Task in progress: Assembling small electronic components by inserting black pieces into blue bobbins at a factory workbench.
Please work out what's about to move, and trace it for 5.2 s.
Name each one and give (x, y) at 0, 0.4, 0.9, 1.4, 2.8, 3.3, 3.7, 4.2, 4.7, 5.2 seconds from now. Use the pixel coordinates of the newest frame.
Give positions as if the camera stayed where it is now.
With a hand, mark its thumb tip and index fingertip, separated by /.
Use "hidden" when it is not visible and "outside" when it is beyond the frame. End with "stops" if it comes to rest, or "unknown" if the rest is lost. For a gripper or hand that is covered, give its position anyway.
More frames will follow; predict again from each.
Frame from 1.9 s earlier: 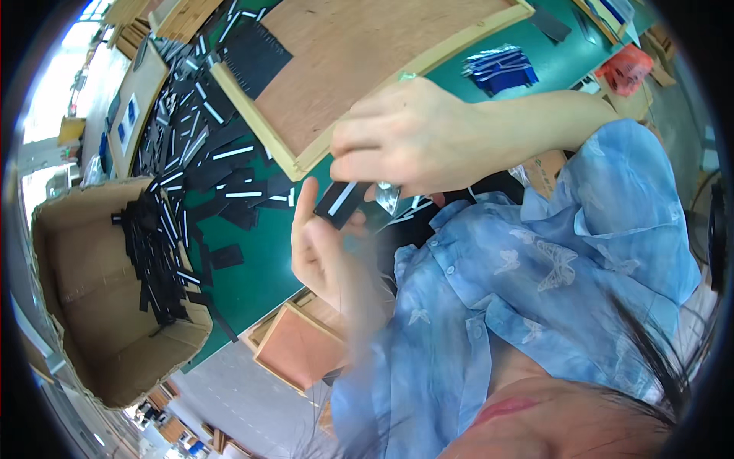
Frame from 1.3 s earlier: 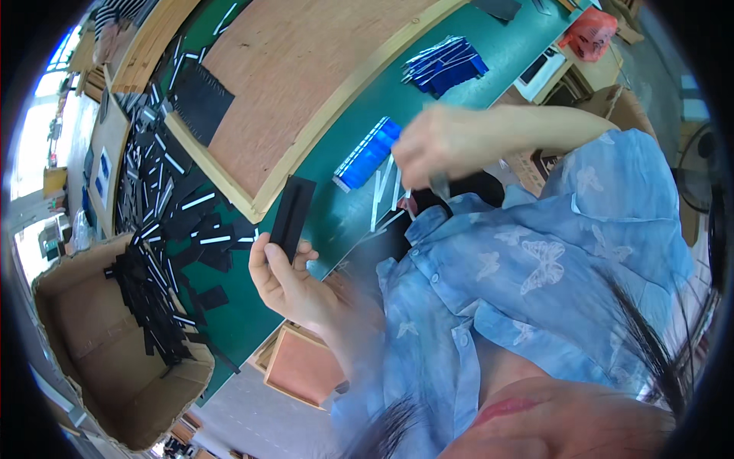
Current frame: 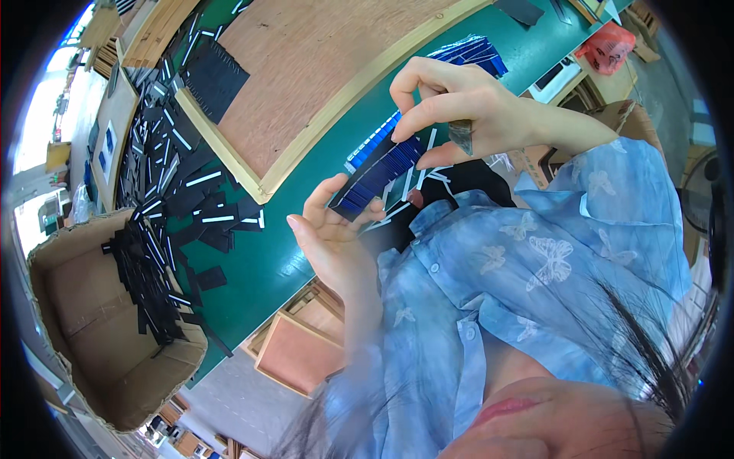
black rectangular card: (365, 174) (361, 174) (367, 172) (363, 174) (357, 176) (361, 173) (358, 174) (358, 175) (361, 174) (312, 200)
shiny blue segmented strip: (381, 179) (375, 183) (373, 180) (369, 183) (364, 185) (368, 182) (365, 183) (367, 185) (369, 181) (318, 201)
flat metal blade tool: (461, 137) (454, 141) (441, 140) (432, 159) (428, 158) (433, 159) (428, 159) (424, 129) (413, 103) (337, 141)
left hand: (281, 220)/(337, 179) (281, 223)/(336, 181) (321, 191)/(337, 175) (316, 192)/(334, 177) (311, 198)/(329, 181) (316, 191)/(334, 175) (315, 193)/(331, 178) (313, 200)/(328, 182) (321, 202)/(329, 181) (295, 200)/(313, 172)
right hand: (430, 161)/(403, 137) (426, 167)/(401, 144) (421, 172)/(400, 149) (417, 173)/(403, 151) (412, 181)/(400, 157) (420, 179)/(406, 152) (413, 179)/(399, 152) (407, 181)/(390, 143) (385, 150)/(394, 116) (319, 196)/(298, 185)

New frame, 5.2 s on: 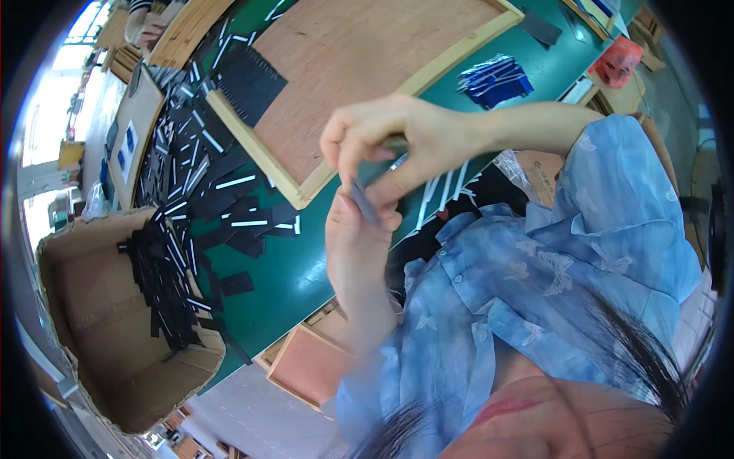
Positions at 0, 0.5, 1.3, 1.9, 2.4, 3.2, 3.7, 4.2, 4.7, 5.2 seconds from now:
black rectangular card: (365, 203) (252, 132) (263, 105) (251, 116) hidden hidden hidden hidden hidden hidden
black rectangular card: (250, 223) (250, 223) (250, 223) (269, 230) (363, 217) (378, 183) (349, 200) (348, 200) (395, 174) (403, 172)
shiny blue segmented strip: hidden (428, 151) (428, 151) (428, 151) (428, 151) (428, 151) (417, 156) (419, 155) (431, 186) (415, 184)
flat metal blade tool: (393, 147) (287, 104) (281, 84) (312, 118) (365, 178) (481, 131) (464, 129) (469, 129) (511, 167) (491, 154)
left hand: (345, 204)/(360, 178) (286, 206)/(314, 179) (302, 212)/(307, 193) (296, 232)/(246, 223) (333, 228)/(296, 208) (344, 206)/(344, 189) (318, 233)/(314, 213) (306, 239)/(317, 211) (320, 213)/(356, 180) (322, 228)/(373, 187)
right hand: (374, 199)/(353, 188) (288, 129)/(280, 112) (284, 95)/(274, 79) (286, 119)/(272, 102) (366, 215)/(359, 197) (467, 209)/(471, 199) (455, 147)/(440, 129) (457, 143)/(446, 126) (480, 159)/(472, 153) (461, 171)/(443, 149)

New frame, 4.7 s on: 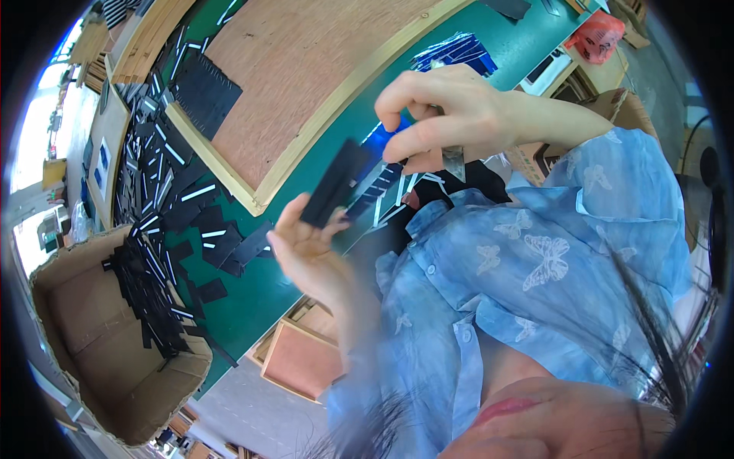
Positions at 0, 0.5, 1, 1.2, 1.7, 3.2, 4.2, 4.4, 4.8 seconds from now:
black rectangular card: (336, 184) (339, 183) (341, 181) (341, 184) (347, 184) (318, 198) (213, 140) (207, 148) hidden
black rectangular card: (255, 242) (255, 242) (255, 242) (255, 242) (255, 242) (255, 242) (255, 242) (229, 275) (237, 306)
shiny blue segmented strip: (373, 190) (358, 191) (359, 191) (358, 193) (355, 190) (328, 201) hidden hidden hidden
flat metal blade tool: (453, 161) (429, 150) (430, 151) (427, 155) (412, 153) (361, 125) (223, 116) (227, 124) (314, 218)
left hand: (266, 235)/(300, 195) (267, 251)/(315, 200) (269, 249)/(313, 199) (273, 246)/(315, 198) (308, 211)/(321, 194) (275, 227)/(279, 217) (261, 257)/(245, 243) (266, 263)/(253, 259) (245, 274)/(277, 233)
right hand: (420, 156)/(403, 154) (401, 172)/(373, 154) (400, 172)/(374, 153) (403, 178)/(374, 157) (396, 184)/(374, 163) (341, 172)/(338, 163) (229, 127)/(217, 120) (232, 144)/(221, 133) (315, 258)/(288, 241)

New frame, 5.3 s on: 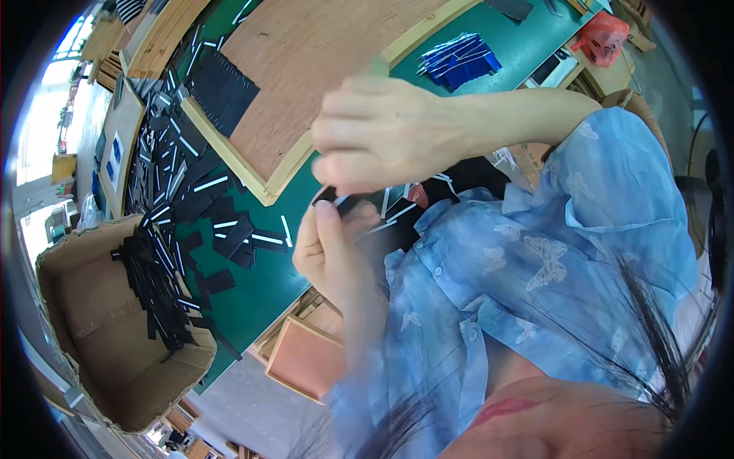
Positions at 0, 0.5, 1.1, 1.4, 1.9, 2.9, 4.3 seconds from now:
black rectangular card: (335, 201) (313, 185) (312, 183) (310, 185) (305, 192) (361, 160) (384, 157)
shiny blue segmented strip: (388, 140) (388, 140) (386, 141) (387, 139) (393, 138) (378, 172) (373, 176)
flat metal blade tool: (376, 69) (442, 131) (433, 110) (434, 106) (443, 117) (449, 136) (433, 149)
left hand: (323, 201)/(340, 181) (278, 224)/(284, 203) (269, 234)/(281, 208) (263, 238)/(281, 208) (256, 248)/(280, 214) (286, 217)/(332, 178) (328, 191)/(338, 176)
right hand: (352, 186)/(337, 168) (439, 202)/(428, 197) (422, 127)/(406, 110) (424, 125)/(408, 107) (426, 119)/(410, 109) (425, 154)/(401, 134) (420, 167)/(404, 145)

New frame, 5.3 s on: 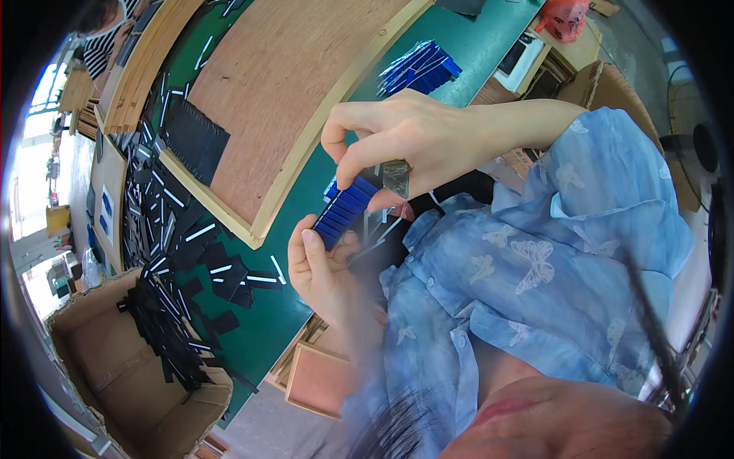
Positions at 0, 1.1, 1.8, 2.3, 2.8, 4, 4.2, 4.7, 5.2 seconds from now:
black rectangular card: (334, 208) (335, 207) (333, 210) (334, 209) (329, 213) (230, 204) (219, 163) (216, 163) hidden
flat metal blade tool: (396, 179) (398, 183) (396, 185) (396, 187) (390, 183) (249, 165) (237, 154) (219, 136) (282, 250)
right hand: (381, 204)/(363, 186) (387, 206)/(366, 185) (384, 210)/(362, 189) (385, 208)/(366, 188) (378, 209)/(359, 189) (264, 214)/(239, 186) (237, 151)/(223, 142) (226, 147)/(213, 143) (272, 251)/(253, 254)

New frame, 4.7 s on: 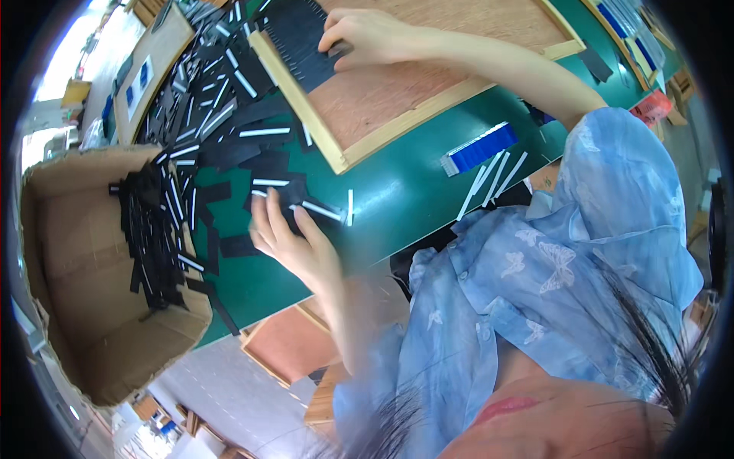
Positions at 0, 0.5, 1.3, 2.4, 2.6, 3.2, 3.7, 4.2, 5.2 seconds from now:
black rectangular card: hidden hidden (453, 167) (401, 177) (446, 164) (466, 159) (476, 168) (476, 163) (484, 164)
shiny blue segmented strip: (481, 148) (481, 148) (481, 148) (483, 155) (490, 176) (478, 173) (474, 177) (473, 172) hidden
flat metal blade tool: (339, 48) (424, 187) (539, 125) (530, 161) (547, 173) (540, 165) (534, 162) (531, 167) (555, 132)
left hand: (293, 208)/(274, 193) (357, 205)/(345, 180) (414, 177)/(416, 156) (353, 207)/(370, 182) (377, 185)/(405, 162) (395, 183)/(433, 160) (439, 178)/(441, 166) (434, 171)/(436, 161) (448, 171)/(452, 156)
right hand: (341, 63)/(328, 52) (408, 182)/(392, 176) (519, 202)/(516, 191) (514, 150)/(510, 138) (523, 163)/(527, 156) (517, 173)/(519, 152) (516, 176)/(515, 155) (517, 174)/(518, 156) (533, 153)/(543, 130)

